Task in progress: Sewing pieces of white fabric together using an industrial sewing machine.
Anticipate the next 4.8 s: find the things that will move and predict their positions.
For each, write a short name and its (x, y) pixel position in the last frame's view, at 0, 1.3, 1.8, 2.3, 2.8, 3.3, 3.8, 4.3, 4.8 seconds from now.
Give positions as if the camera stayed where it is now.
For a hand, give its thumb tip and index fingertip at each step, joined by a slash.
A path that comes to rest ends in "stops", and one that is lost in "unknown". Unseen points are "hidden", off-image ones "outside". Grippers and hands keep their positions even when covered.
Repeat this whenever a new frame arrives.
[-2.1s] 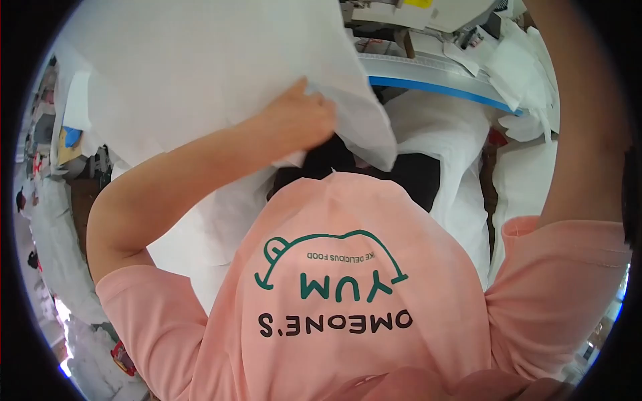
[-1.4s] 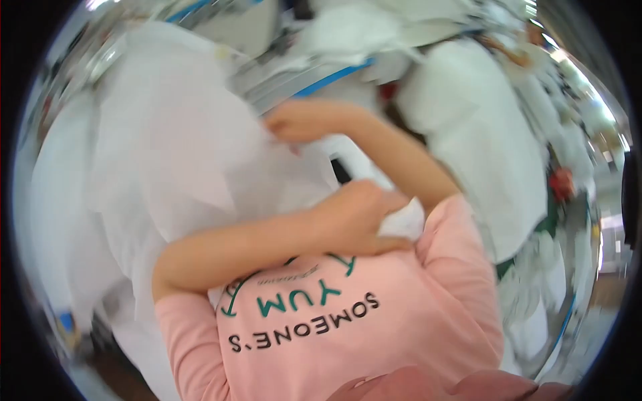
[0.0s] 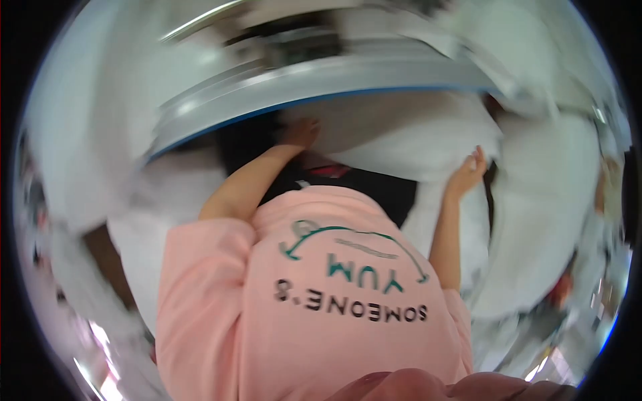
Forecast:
sewn white fabric cover: (396, 135) (445, 156) stops
long white fabric strip: (166, 216) (150, 302) (117, 313) (192, 168) (97, 193) (81, 209) (81, 209) (142, 244) (130, 246)
white fabric panel: hidden (86, 117) (86, 117) (86, 117) (86, 117) (84, 123) (152, 152) (188, 166) (194, 147)
left hand: (336, 128)/(334, 121) (123, 355)/(116, 342) unknown
right hand: (462, 162)/(468, 152) (162, 217)/(172, 192) (167, 323)/(152, 291) (319, 206)/(325, 193) (108, 132)/(73, 57) unknown

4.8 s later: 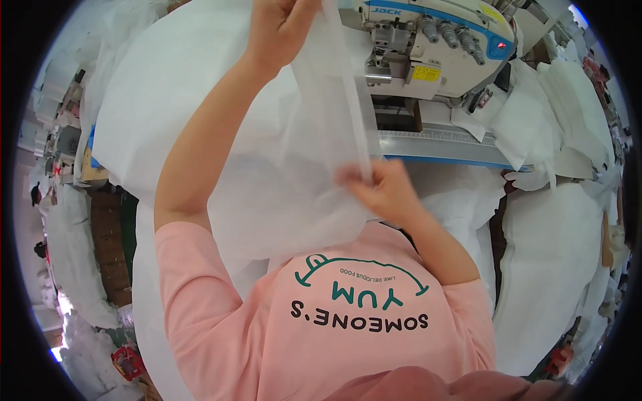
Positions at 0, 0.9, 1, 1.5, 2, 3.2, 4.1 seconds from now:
long white fabric strip: (356, 150) (337, 129) (361, 180) (369, 151) (349, 148) (378, 147) (387, 161)
white fabric panel: (291, 160) (291, 154) (300, 188) (317, 139) (302, 144) (312, 158) (318, 165)
left hand: (312, 25)/(317, 20) (350, 50)/(358, 40) (372, 89)/(385, 71) (341, 26)/(326, 3) (322, 45)/(335, 33) (363, 48)/(355, 51) (353, 99)/(336, 70)
right hand: (354, 183)/(342, 172) (354, 174)/(357, 168) (358, 220)/(357, 214) (392, 105)/(385, 98) (378, 115)/(368, 108) (381, 206)/(381, 200) (393, 224)/(388, 219)

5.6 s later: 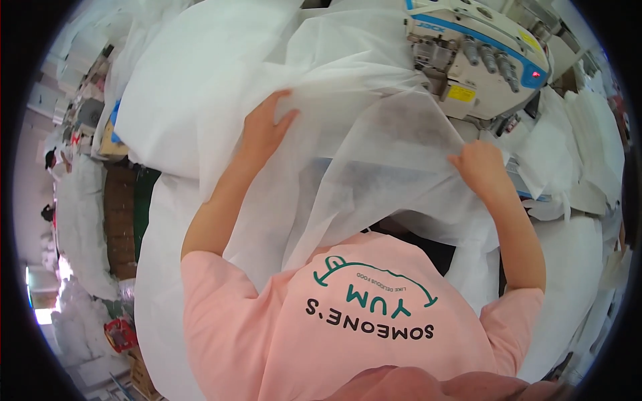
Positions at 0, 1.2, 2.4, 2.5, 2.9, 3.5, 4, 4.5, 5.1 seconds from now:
long white fabric strip: (281, 200) (285, 251) (325, 213) (319, 203) (347, 182) (335, 159) (340, 186) (337, 192) (327, 175)
white fabric panel: (371, 140) (371, 151) (336, 84) (324, 70) (367, 140) (448, 161) (418, 156) (435, 155) (427, 144)
left hand: (294, 106)/(290, 93) (377, 153)/(374, 146) (280, 152)/(291, 134) (327, 93)/(331, 82) (278, 195)/(287, 175) (364, 45)/(358, 38) (351, 130)/(365, 114) (425, 88)/(438, 85) (380, 106)/(379, 89)
right hand: (453, 158)/(468, 164) (460, 208)/(439, 189) (466, 101)/(453, 101) (451, 106)/(438, 107) (437, 189)/(432, 168) (500, 285)/(504, 284) (465, 180)/(470, 168) (464, 188)/(466, 179) (479, 180)/(478, 174)

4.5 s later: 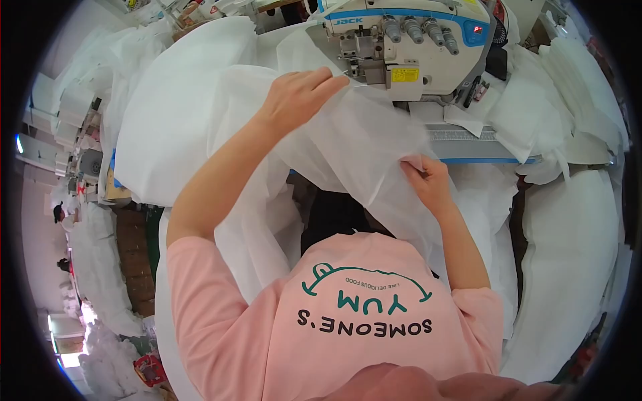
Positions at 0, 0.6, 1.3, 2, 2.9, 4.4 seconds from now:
long white fabric strip: (261, 195) (254, 183) (246, 187) (306, 152) (274, 193) (255, 173)
white fabric panel: (351, 145) (344, 137) (343, 144) (379, 130) (353, 138) (342, 147)
left hand: (320, 88)/(331, 81) (288, 115)/(286, 101) (337, 92)/(344, 83) (340, 55)/(337, 61) (307, 144)/(316, 139) (343, 101)/(348, 67)
right hand: (402, 172)/(403, 162) (420, 160)/(419, 154) (434, 157)/(421, 147) (443, 158)/(449, 169) (437, 158)/(438, 172) (379, 236)/(371, 229)

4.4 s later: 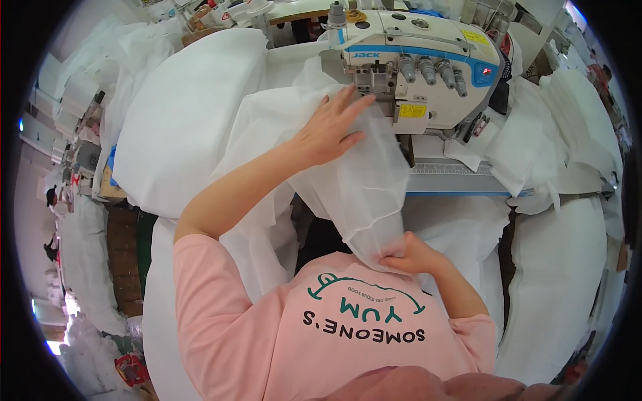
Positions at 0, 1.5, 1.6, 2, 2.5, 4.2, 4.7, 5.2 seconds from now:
long white fabric strip: (271, 200) (253, 204) (260, 205) (254, 203) (234, 220) (239, 208) (306, 212) (304, 221)
white fabric panel: (356, 180) (318, 126) (321, 119) (290, 85) (243, 114) (220, 90) hidden hidden
white fabric panel: (181, 115) (181, 115) (181, 115) (181, 115) (181, 115) (175, 157) (237, 193) (264, 191)
left hand: (360, 136)/(369, 103) (288, 124)/(291, 101) (290, 115)/(295, 93) (285, 105)/(300, 96) (208, 132)/(195, 105) (174, 165)/(180, 158) (242, 91)/(260, 76) (286, 141)/(329, 124)
right hand: (385, 262)/(377, 255) (356, 169)/(355, 172) (358, 159)/(356, 163) (342, 134)/(330, 137) (315, 204)/(298, 187) (212, 146)/(218, 132) (267, 146)/(263, 140) (327, 182)/(316, 154)

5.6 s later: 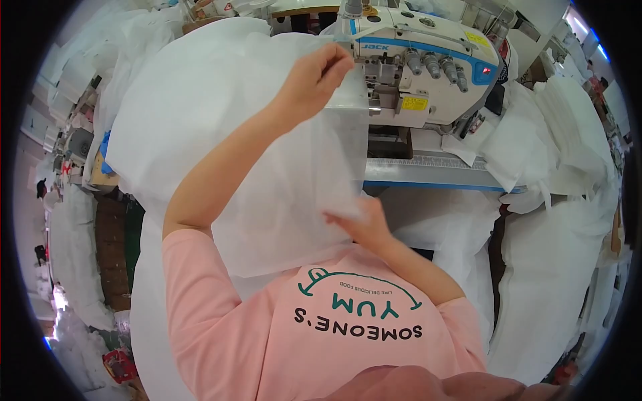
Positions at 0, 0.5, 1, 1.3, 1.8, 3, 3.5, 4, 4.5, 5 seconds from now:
long white fabric strip: (341, 175) (334, 171) (328, 137) (338, 159) (350, 150) (350, 174) (309, 202) (322, 198) (306, 197) (299, 151)
white fabric panel: (286, 175) (281, 171) (285, 150) (283, 164) (301, 145) (294, 153) (284, 142) (302, 107) (261, 134) (354, 169)
left hand: (357, 78)/(360, 82) (332, 65)/(331, 79) (322, 47)/(319, 49) (347, 90)/(352, 75) (318, 55)/(311, 23) (354, 239)/(359, 235) (381, 157)/(378, 144) (238, 51)/(253, 46) (204, 149)/(200, 123) (318, 176)/(321, 142)
right hand: (336, 209)/(330, 201) (330, 212)/(328, 199) (342, 169)/(344, 169) (339, 205)/(341, 200) (373, 140)/(368, 131) (403, 216)/(398, 202) (317, 171)/(303, 158) (370, 166)/(362, 167) (373, 128)/(362, 132) (449, 195)/(448, 184)

